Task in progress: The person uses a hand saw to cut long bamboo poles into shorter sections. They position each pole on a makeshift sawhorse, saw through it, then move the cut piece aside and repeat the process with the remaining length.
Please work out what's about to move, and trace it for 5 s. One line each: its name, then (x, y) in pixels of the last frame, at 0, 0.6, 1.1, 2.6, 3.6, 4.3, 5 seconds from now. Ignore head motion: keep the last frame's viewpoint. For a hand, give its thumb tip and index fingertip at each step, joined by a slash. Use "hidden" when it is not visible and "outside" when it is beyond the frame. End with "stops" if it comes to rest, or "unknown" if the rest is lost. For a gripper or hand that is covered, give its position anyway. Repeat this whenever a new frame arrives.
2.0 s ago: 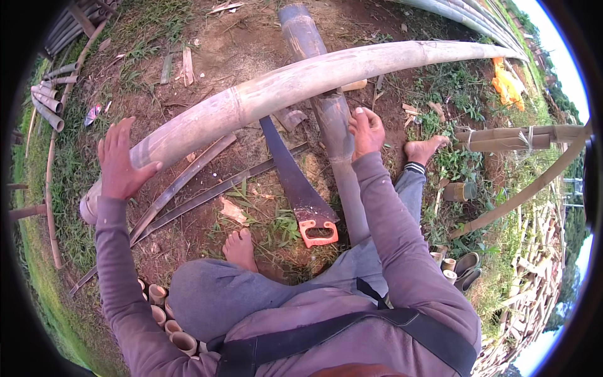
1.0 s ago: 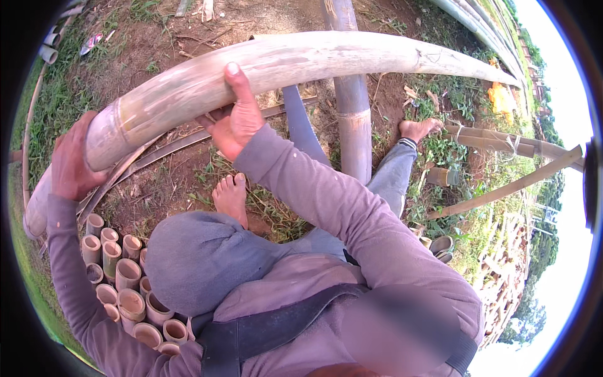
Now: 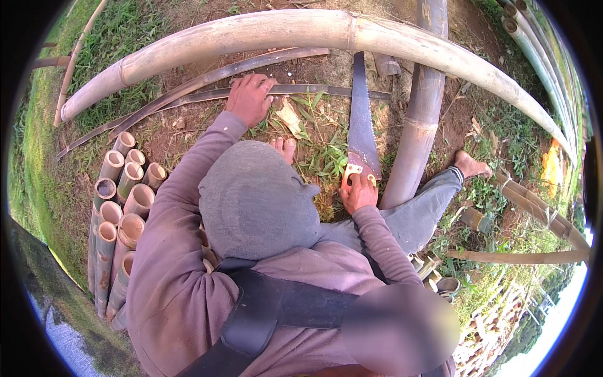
long pale bamboo pole: (320, 29) (320, 29) (320, 29) (355, 35) (315, 28) (315, 28) (253, 34)
hand saw with orange handle: (362, 141) (381, 142) (365, 138) stops
long thin bamboo strip: (221, 93) (200, 98) (188, 117) (249, 151) (223, 157) (226, 118) (226, 118)
left hand: (269, 96)/(270, 81) (239, 97)/(238, 88) (255, 111)/(249, 98) (370, 23)/(360, 15) outside (282, 39)/(269, 30) (177, 44)/(186, 43)
right hand: (343, 188)/(353, 178) (358, 183)/(373, 176) (344, 126)/(351, 98) (314, 162)/(320, 154) (312, 165)/(319, 158) (389, 77)/(389, 73) (430, 38)/(409, 33)

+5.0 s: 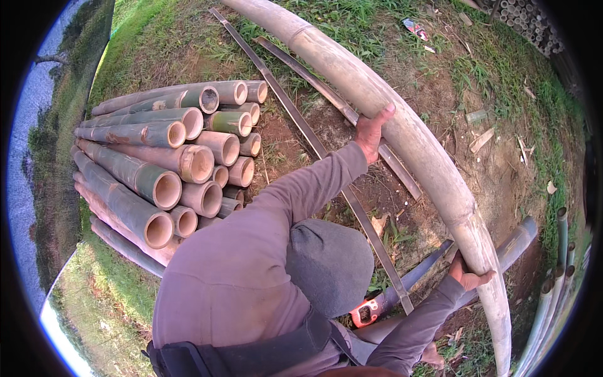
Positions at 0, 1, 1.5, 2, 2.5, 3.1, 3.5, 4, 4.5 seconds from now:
long pale bamboo pole: (429, 165) (465, 221) stops
long thin bamboo strip: (325, 158) (334, 159) (344, 148) (350, 146) (348, 139) (361, 136) (413, 155) (422, 170) (426, 161)
left hand: (391, 105)/(386, 103) (297, 94)/(274, 97) (319, 117)/(315, 113) (300, 84)/(302, 80) (286, 68)/(285, 61) (286, 53)/(286, 49) (394, 144)/(404, 125) (402, 158)/(416, 151) (404, 148)/(417, 140)
right hand: (496, 269)/(488, 251) (371, 246)/(383, 242) (415, 269)/(429, 260) (421, 268)/(437, 263) (412, 241)/(428, 230) (415, 227)/(432, 215) (435, 202)/(449, 196) (410, 246)/(431, 242) (353, 296)/(357, 301)

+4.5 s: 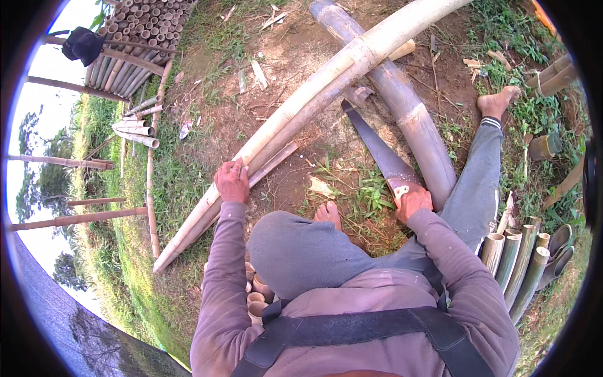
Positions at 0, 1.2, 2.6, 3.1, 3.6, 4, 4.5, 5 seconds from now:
hand saw with orange handle: (391, 165) (418, 111) (388, 84) (391, 88) (365, 56) (387, 88) (407, 104) (424, 131)
long thin bamboo strip: (264, 141) (264, 136) (279, 205) (294, 180) stops
left hand: (248, 165)/(242, 155) (240, 174)/(235, 161) (273, 206)/(267, 189) (301, 136)/(279, 104) stops
right hand: (400, 209)/(410, 204) (433, 157)/(444, 134) (409, 118)/(416, 96) (425, 128)/(430, 107) (401, 87)/(403, 72) (420, 121)/(424, 102) (439, 136)/(441, 119) (449, 155)/(449, 135)

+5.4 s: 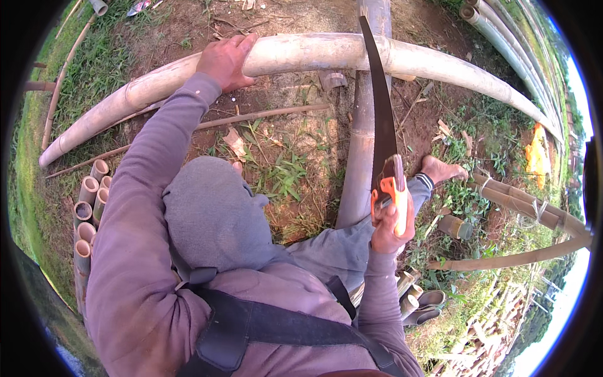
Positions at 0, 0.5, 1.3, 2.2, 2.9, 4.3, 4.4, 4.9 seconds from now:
hand saw with orange handle: (386, 146) (385, 114) (382, 133) (395, 175) (388, 84) (383, 129) (385, 155) (383, 156)
right hand: (392, 201)/(400, 183) (391, 171)/(398, 156) (390, 178)/(396, 163) (401, 229)/(399, 225) (393, 133)/(395, 135) (386, 175)/(389, 175) (385, 208)/(387, 206) (384, 214)/(386, 213)

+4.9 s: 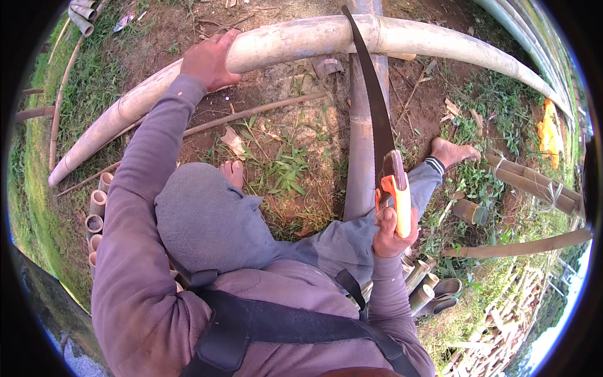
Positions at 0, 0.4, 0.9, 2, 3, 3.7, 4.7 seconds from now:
long pale bamboo pole: (300, 38) (299, 38) (305, 40) (287, 54) (296, 52) (239, 61) (287, 52)
hand saw with orange handle: (384, 143) (365, 38) (352, 50) (352, 50) (359, 31) (378, 118) (348, 61)
thick gray bamboo log: (364, 121) (364, 121) (365, 138) (344, 144) stops
left hand: (234, 74)/(233, 28) (237, 73)/(235, 30) (251, 74)/(258, 25) (245, 86)/(250, 36) (268, 80)/(269, 34) (272, 82)/(266, 40) (257, 83)/(254, 36)
right hand: (389, 205)/(391, 204) (387, 103)/(400, 88) (374, 94)/(372, 90) (372, 170)/(383, 136) (370, 65)/(376, 70) (387, 188)/(393, 183) (357, 117)/(363, 118)

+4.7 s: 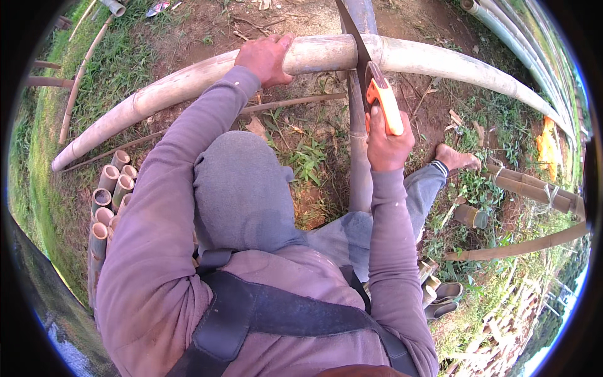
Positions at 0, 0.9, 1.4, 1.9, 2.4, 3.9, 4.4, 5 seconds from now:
hand saw with orange handle: (367, 66) (373, 84) (377, 130) (378, 148) (378, 163) (368, 109) (366, 77) (369, 103)
right hand: (375, 110)/(380, 112) (380, 129)/(385, 135) (383, 174)/(386, 176) (381, 188)/(385, 189) (379, 201)/(384, 200) (372, 153)/(379, 149) (368, 110)/(373, 112) (374, 147)/(378, 150)

